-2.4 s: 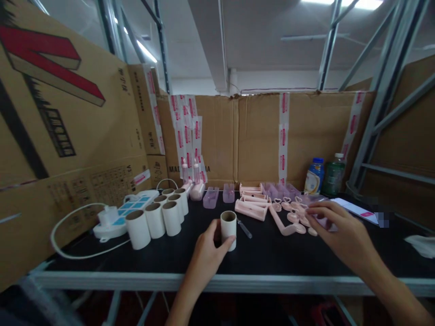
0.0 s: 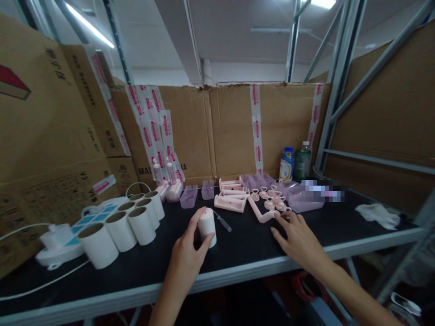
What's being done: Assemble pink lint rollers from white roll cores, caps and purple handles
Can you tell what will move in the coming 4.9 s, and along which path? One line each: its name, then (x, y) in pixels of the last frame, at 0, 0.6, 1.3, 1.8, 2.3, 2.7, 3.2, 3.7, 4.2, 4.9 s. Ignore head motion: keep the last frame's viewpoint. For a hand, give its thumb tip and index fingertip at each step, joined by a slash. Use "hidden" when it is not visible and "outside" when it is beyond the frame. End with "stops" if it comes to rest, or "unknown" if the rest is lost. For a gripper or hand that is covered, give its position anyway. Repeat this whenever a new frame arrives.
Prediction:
white paper roll: (207, 228) (199, 227) (201, 225) (216, 238) (214, 237) (186, 230) (187, 232) (190, 241) (194, 242) (199, 255)
round pink roll cap: hidden (268, 241) (222, 233) (226, 259) (222, 258) (196, 240) (196, 241) (198, 258) hidden hidden
pink roller frame: (259, 212) (259, 212) (259, 212) (259, 212) (259, 212) (254, 212) (258, 189) (212, 232) (208, 235) (217, 260)
left hand: (211, 233)/(203, 211) (202, 227)/(186, 209) (202, 222)/(188, 214) (210, 231)/(207, 219) (206, 230)/(202, 216) (179, 226)/(177, 217) (178, 228)/(177, 222) (185, 225)/(185, 229) (191, 226)/(187, 223) (205, 232)/(198, 222)
right hand: (275, 227)/(274, 215) (270, 245)/(275, 249) (222, 241)/(224, 224) (213, 281)/(227, 204) (227, 240)/(228, 195) (248, 207)/(253, 207) (262, 185)/(259, 186) (207, 214)/(206, 220) (204, 218)/(203, 228) (209, 221)/(210, 229)

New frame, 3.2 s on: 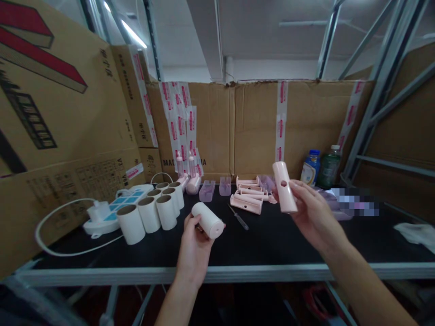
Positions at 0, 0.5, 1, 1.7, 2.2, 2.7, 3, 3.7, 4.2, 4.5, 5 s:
white paper roll: (208, 221) (213, 230) (216, 231) (224, 243) (228, 249) (231, 250) (233, 243) (242, 245) stops
round pink roll cap: hidden hidden hidden hidden hidden hidden (233, 213) (245, 221) stops
round pink roll cap: (217, 231) (220, 247) hidden hidden hidden hidden hidden hidden hidden hidden hidden
pink roller frame: (285, 187) (236, 224) (231, 227) (243, 251) (248, 256) (249, 256) (251, 251) (262, 250) stops
left hand: (201, 216)/(200, 211) (210, 214)/(208, 218) (216, 215)/(210, 213) (232, 223)/(223, 212) (236, 227)/(229, 216) (240, 229)/(232, 216) (245, 226)/(227, 213) (256, 241)/(238, 234) (257, 240)/(240, 234) (258, 241)/(240, 235) (260, 243)/(241, 233)
right hand: (289, 184)/(285, 185) (232, 206)/(230, 212) (228, 210)/(225, 220) (236, 212)/(235, 221) (246, 210)/(238, 222) (245, 209)/(239, 222) (251, 210)/(244, 218) (280, 221)/(258, 213) (267, 217)/(253, 209) (279, 223)/(257, 214) (278, 224)/(256, 215)

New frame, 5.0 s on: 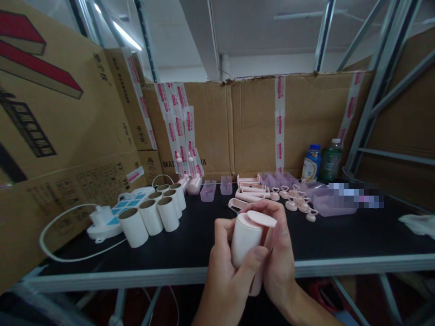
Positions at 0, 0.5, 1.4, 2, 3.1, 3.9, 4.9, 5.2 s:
white paper roll: (245, 245) (245, 245) (246, 246) (248, 248) (196, 230) (197, 229) (188, 229) (191, 229)
pink roller frame: (265, 249) (265, 249) (265, 248) (265, 248) (206, 225) (207, 224) (198, 223) (200, 223)
translucent purple cover: (208, 191) (208, 191) (208, 191) (208, 191) (208, 191) (208, 191) (218, 209) (234, 224)
left hand: (261, 242)/(242, 232) (262, 242)/(243, 234) (262, 243)/(243, 234) (265, 247)/(247, 235) (196, 216)/(204, 211) (197, 216)/(203, 209) (186, 216)/(193, 208) (188, 215)/(197, 208)
right hand: (279, 222)/(257, 213) (278, 221)/(257, 214) (277, 221)/(257, 214) (276, 224)/(257, 216) (257, 214)/(254, 206) (295, 163)/(295, 158) (227, 211)/(223, 211) (263, 216)/(252, 217)

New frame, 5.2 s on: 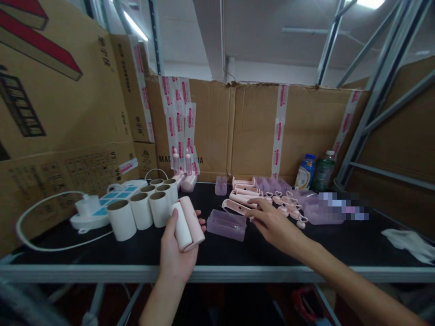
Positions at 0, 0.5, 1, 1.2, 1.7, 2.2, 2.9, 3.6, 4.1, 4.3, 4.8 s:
white paper roll: (182, 227) (183, 228) (183, 229) (182, 228) (183, 229) (183, 231) (186, 241) (187, 244) (186, 245) (188, 245) (189, 247)
pink roller frame: (192, 222) (194, 223) (194, 224) (194, 223) (194, 224) (195, 226) (204, 234) (206, 236) (206, 237) (207, 236) (210, 238)
translucent purple handle: (226, 225) (228, 225) (229, 228) (228, 228) (227, 225) (241, 201) (244, 221) (245, 225) stops
left hand: (181, 213)/(190, 207) (182, 213)/(192, 208) (182, 213)/(192, 209) (183, 214)/(190, 208) (183, 214)/(191, 209) (191, 217)/(195, 212) (204, 226)/(201, 222) (207, 229)/(200, 223) (208, 229)/(202, 223) (210, 227)/(205, 224) (213, 232)/(202, 230)
right hand: (256, 219)/(245, 220) (226, 227)/(228, 222) (227, 224)/(228, 223) (226, 232)/(230, 228) (225, 225)/(229, 223) (237, 198)/(240, 189) (247, 220)/(251, 218) (245, 222)/(249, 221) (245, 221)/(247, 222) stops

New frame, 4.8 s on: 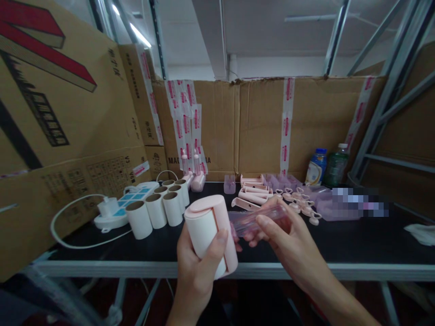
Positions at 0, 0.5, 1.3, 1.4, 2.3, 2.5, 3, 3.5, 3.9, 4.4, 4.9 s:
white paper roll: (206, 242) (207, 240) (221, 229) (227, 224) hidden hidden (184, 254) (166, 270) (165, 276) (169, 270) (172, 264)
pink roller frame: (225, 233) (227, 233) (233, 215) (236, 210) (207, 272) (202, 291) (194, 238) (180, 248) (180, 251) (184, 246) (184, 243)
translucent purple handle: (258, 220) (260, 221) (259, 202) (262, 194) (198, 220) (204, 222) (237, 234) (236, 237) (239, 243) (241, 237) (239, 233)
pink heart-loop end cap: hidden hidden hidden hidden (314, 221) (315, 219) (271, 217) (247, 233) (250, 238) (254, 232) (254, 228)
left hand: (228, 227)/(216, 226) (227, 224)/(225, 227) (229, 222)/(221, 211) (230, 222)/(221, 208) (211, 217)/(207, 224) (215, 219)/(207, 235) (245, 238)/(246, 236) (244, 242)/(241, 247) (245, 248)/(243, 253) (247, 241)/(242, 243) (244, 237)/(240, 241)
right hand: (257, 218)/(260, 219) (260, 214)/(260, 221) (262, 193)/(261, 198) (262, 187)/(261, 192) unknown

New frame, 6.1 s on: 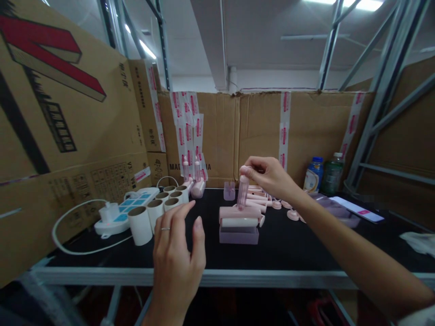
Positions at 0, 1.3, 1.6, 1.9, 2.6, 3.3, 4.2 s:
white paper roll: (239, 222) (240, 232) (239, 237) (239, 237) (231, 232) (210, 193) (206, 193)
pink roller frame: (239, 213) (239, 221) (239, 226) (239, 226) (232, 221) (210, 185) (207, 186)
translucent purple cover: (239, 235) (239, 235) (240, 240) (240, 239) (229, 235) (209, 194) (205, 194)
translucent purple handle: (243, 193) (240, 201) (239, 206) (239, 206) (233, 200) (208, 174) (206, 174)
pink heart-loop end cap: (244, 172) (240, 181) (240, 186) (240, 185) (232, 179) (206, 160) (205, 162)
left hand: (196, 221)/(195, 205) (197, 220)/(195, 204) (199, 220)/(197, 204) (196, 221)/(194, 205) (190, 219)/(189, 204) (180, 220)/(180, 205) (183, 219)/(182, 205)
right hand: (241, 170)/(247, 179) (235, 180)/(241, 188) (235, 185)/(240, 193) (235, 185)/(239, 192) (230, 193)/(233, 190) (204, 166)/(209, 165) (205, 169)/(209, 167)

